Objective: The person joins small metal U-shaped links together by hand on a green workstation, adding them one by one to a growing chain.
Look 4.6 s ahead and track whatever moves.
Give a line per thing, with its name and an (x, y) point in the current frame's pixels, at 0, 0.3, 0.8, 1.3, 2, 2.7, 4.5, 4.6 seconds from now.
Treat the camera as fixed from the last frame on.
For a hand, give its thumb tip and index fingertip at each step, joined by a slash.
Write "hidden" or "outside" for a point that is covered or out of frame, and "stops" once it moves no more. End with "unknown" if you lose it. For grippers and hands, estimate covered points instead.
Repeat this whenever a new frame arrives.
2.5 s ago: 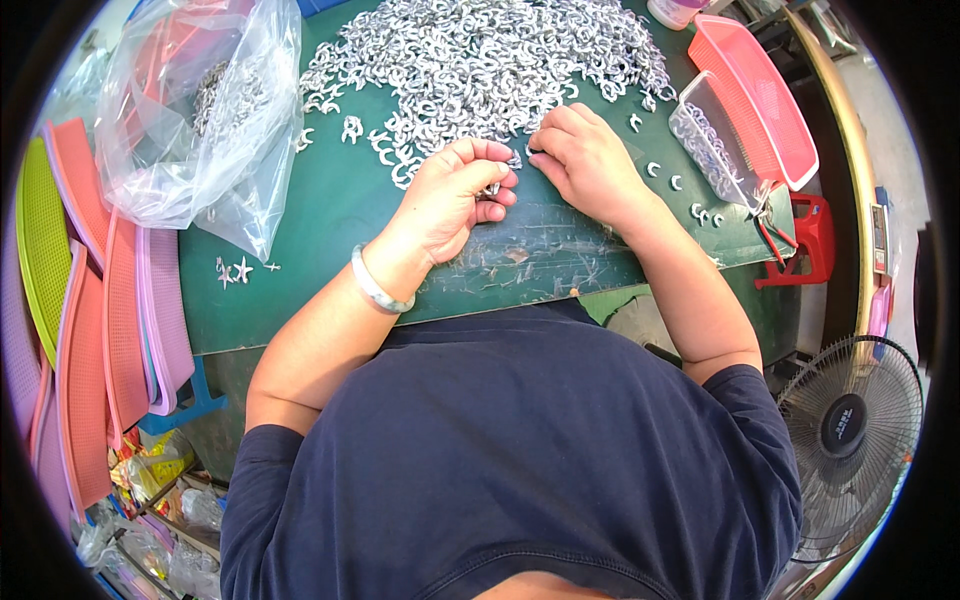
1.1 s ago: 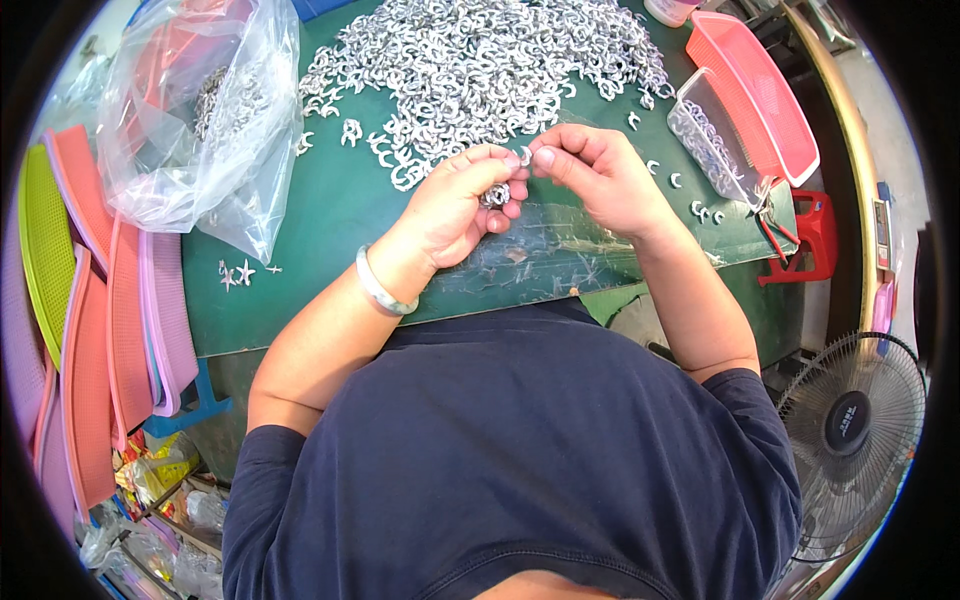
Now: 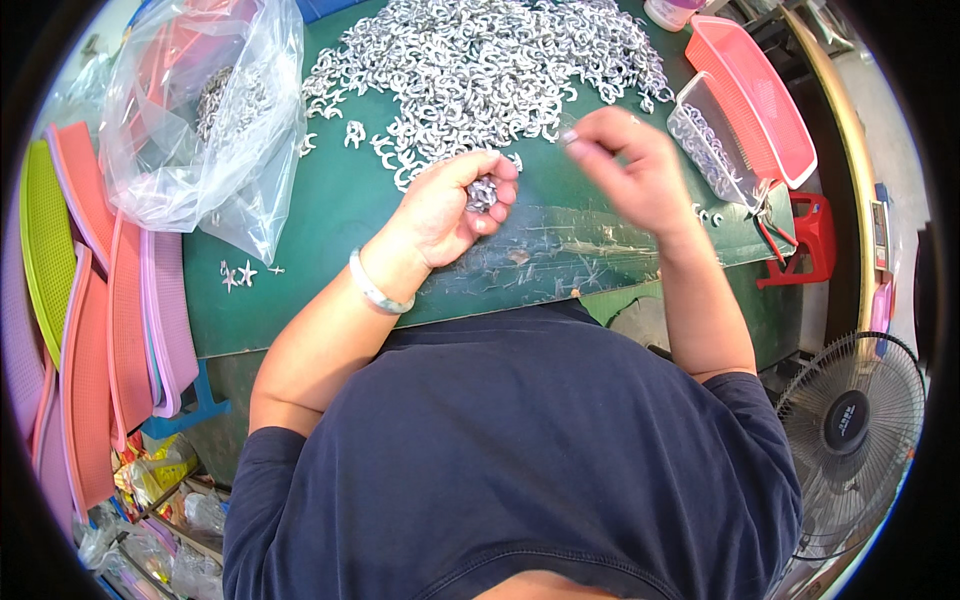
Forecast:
bunch of small metal links: (480, 195) (455, 178) (459, 182) hidden hidden (467, 192) (483, 204) (481, 205)
U-shaped metal link: hidden hidden hidden hidden hidden (543, 170) (516, 180) (514, 180)
left hand: (491, 157)/(507, 173) (465, 150)/(484, 143) (470, 150)/(484, 146) (495, 163)/(498, 162) (500, 168)/(502, 163) (479, 169)/(487, 156) (502, 166)/(508, 175) (501, 166)/(507, 176)
right hand: (583, 146)/(582, 138) (716, 126)/(721, 120) (527, 162)/(516, 155) (516, 163)/(510, 155) (523, 160)/(519, 162) (562, 166)/(556, 158) (524, 166)/(514, 173) (523, 167)/(513, 173)

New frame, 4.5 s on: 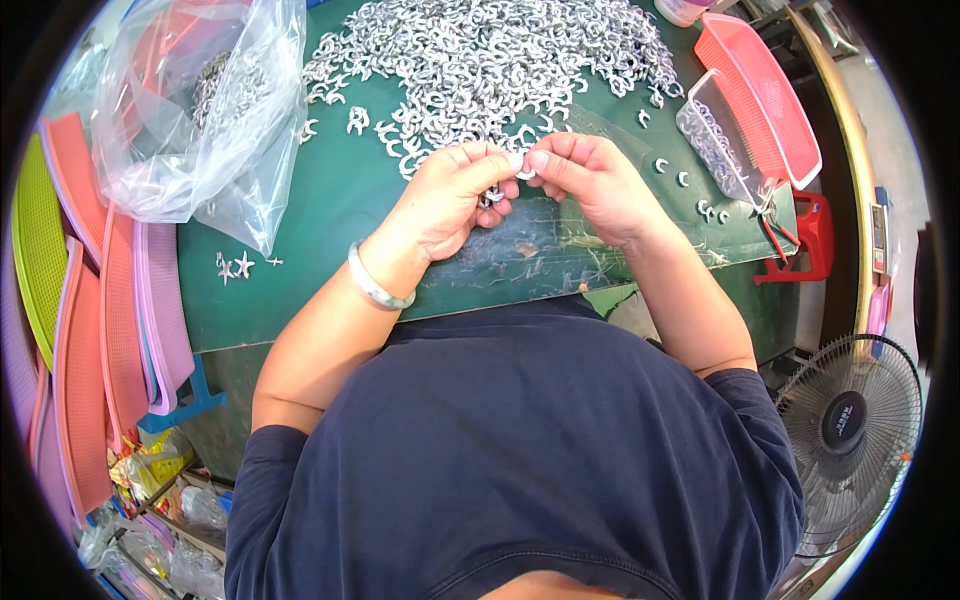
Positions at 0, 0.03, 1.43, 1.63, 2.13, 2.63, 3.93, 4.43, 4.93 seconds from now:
left hand: (511, 156)/(516, 166) (510, 156)/(515, 166) (509, 155)/(518, 159) (510, 157)/(520, 156) (510, 156)/(521, 158) (510, 158)/(520, 157) (520, 164)/(524, 157) (524, 168)/(528, 161) (526, 170)/(530, 163)

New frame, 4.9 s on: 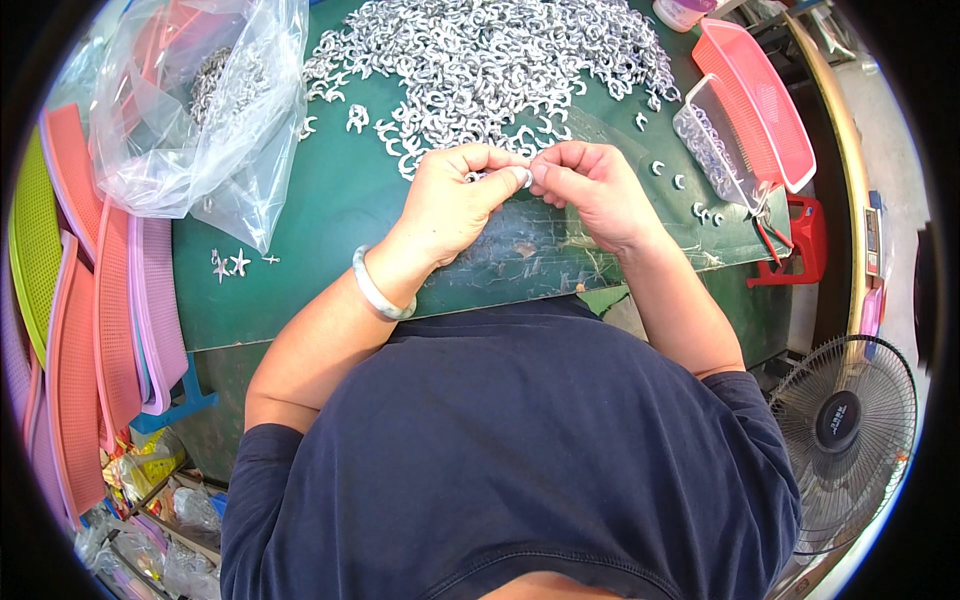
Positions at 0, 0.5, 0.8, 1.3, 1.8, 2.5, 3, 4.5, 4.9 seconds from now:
left hand: (525, 171)/(529, 164) (522, 167)/(527, 165) (521, 166)/(527, 165) (524, 168)/(531, 165) (520, 174)/(527, 166) (514, 156)/(527, 156) (511, 163)/(527, 153) (515, 163)/(521, 164) (494, 154)/(503, 159)
right hand: (536, 169)/(528, 174) (534, 179)/(526, 176) (538, 182)/(530, 178) (544, 179)/(540, 174) (543, 181)/(538, 177) (536, 177)/(538, 170) (536, 186)/(538, 172) (552, 157)/(552, 147) (551, 168)/(554, 160)

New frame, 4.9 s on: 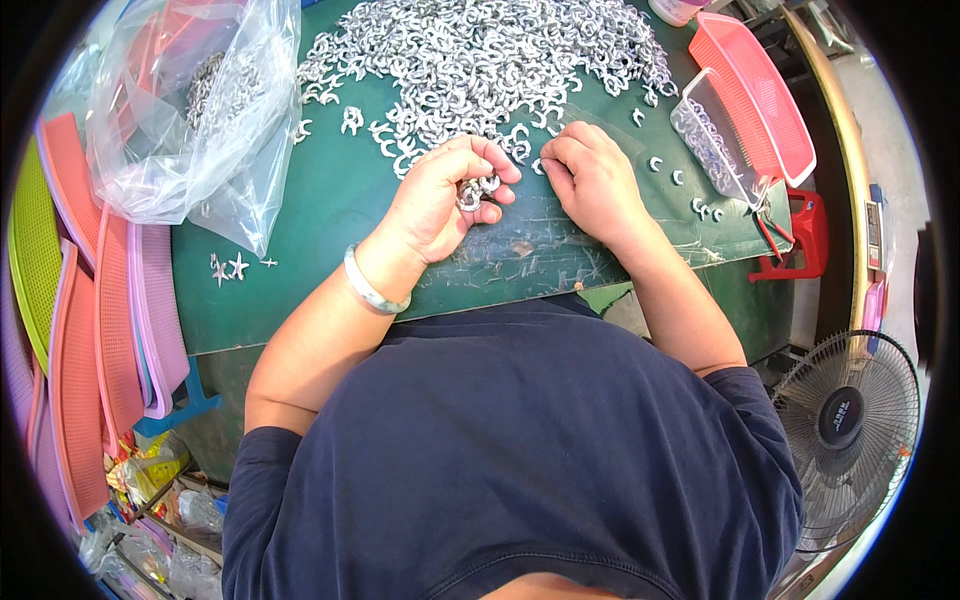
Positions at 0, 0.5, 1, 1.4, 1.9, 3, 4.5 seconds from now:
left hand: (489, 153)/(498, 158) (510, 164)/(515, 159) (503, 167)/(502, 170) (484, 168)/(479, 165) (486, 150)/(480, 153) (477, 142)/(485, 142) (486, 151)/(487, 145)
right hand: (547, 166)/(550, 158) (544, 167)/(542, 165) (546, 163)/(538, 151) (541, 177)/(541, 161) (544, 141)/(530, 152) (510, 188)/(537, 171) (519, 162)/(528, 152)

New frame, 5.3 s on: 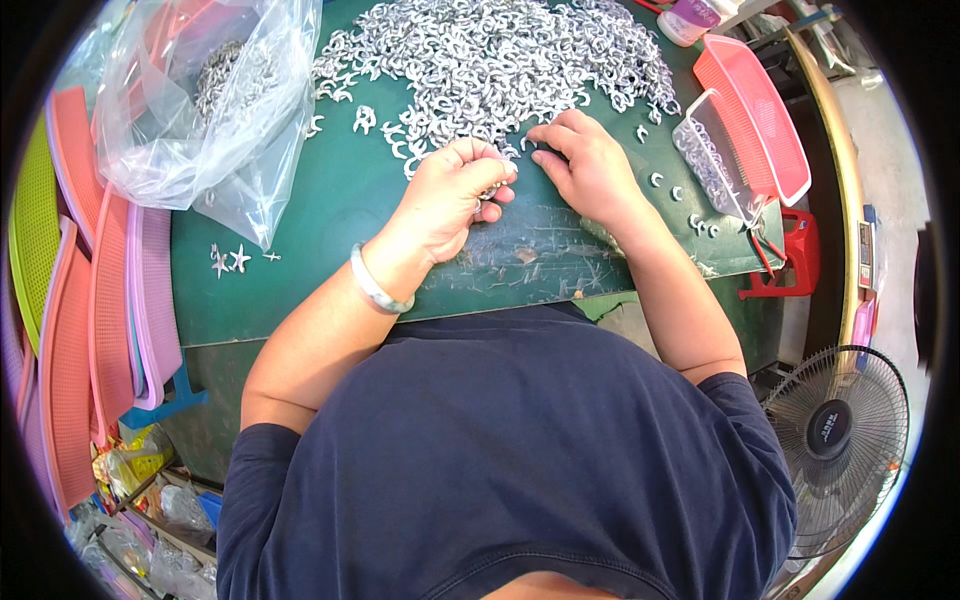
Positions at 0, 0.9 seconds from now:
U-shaped metal link: (528, 142) (527, 168)

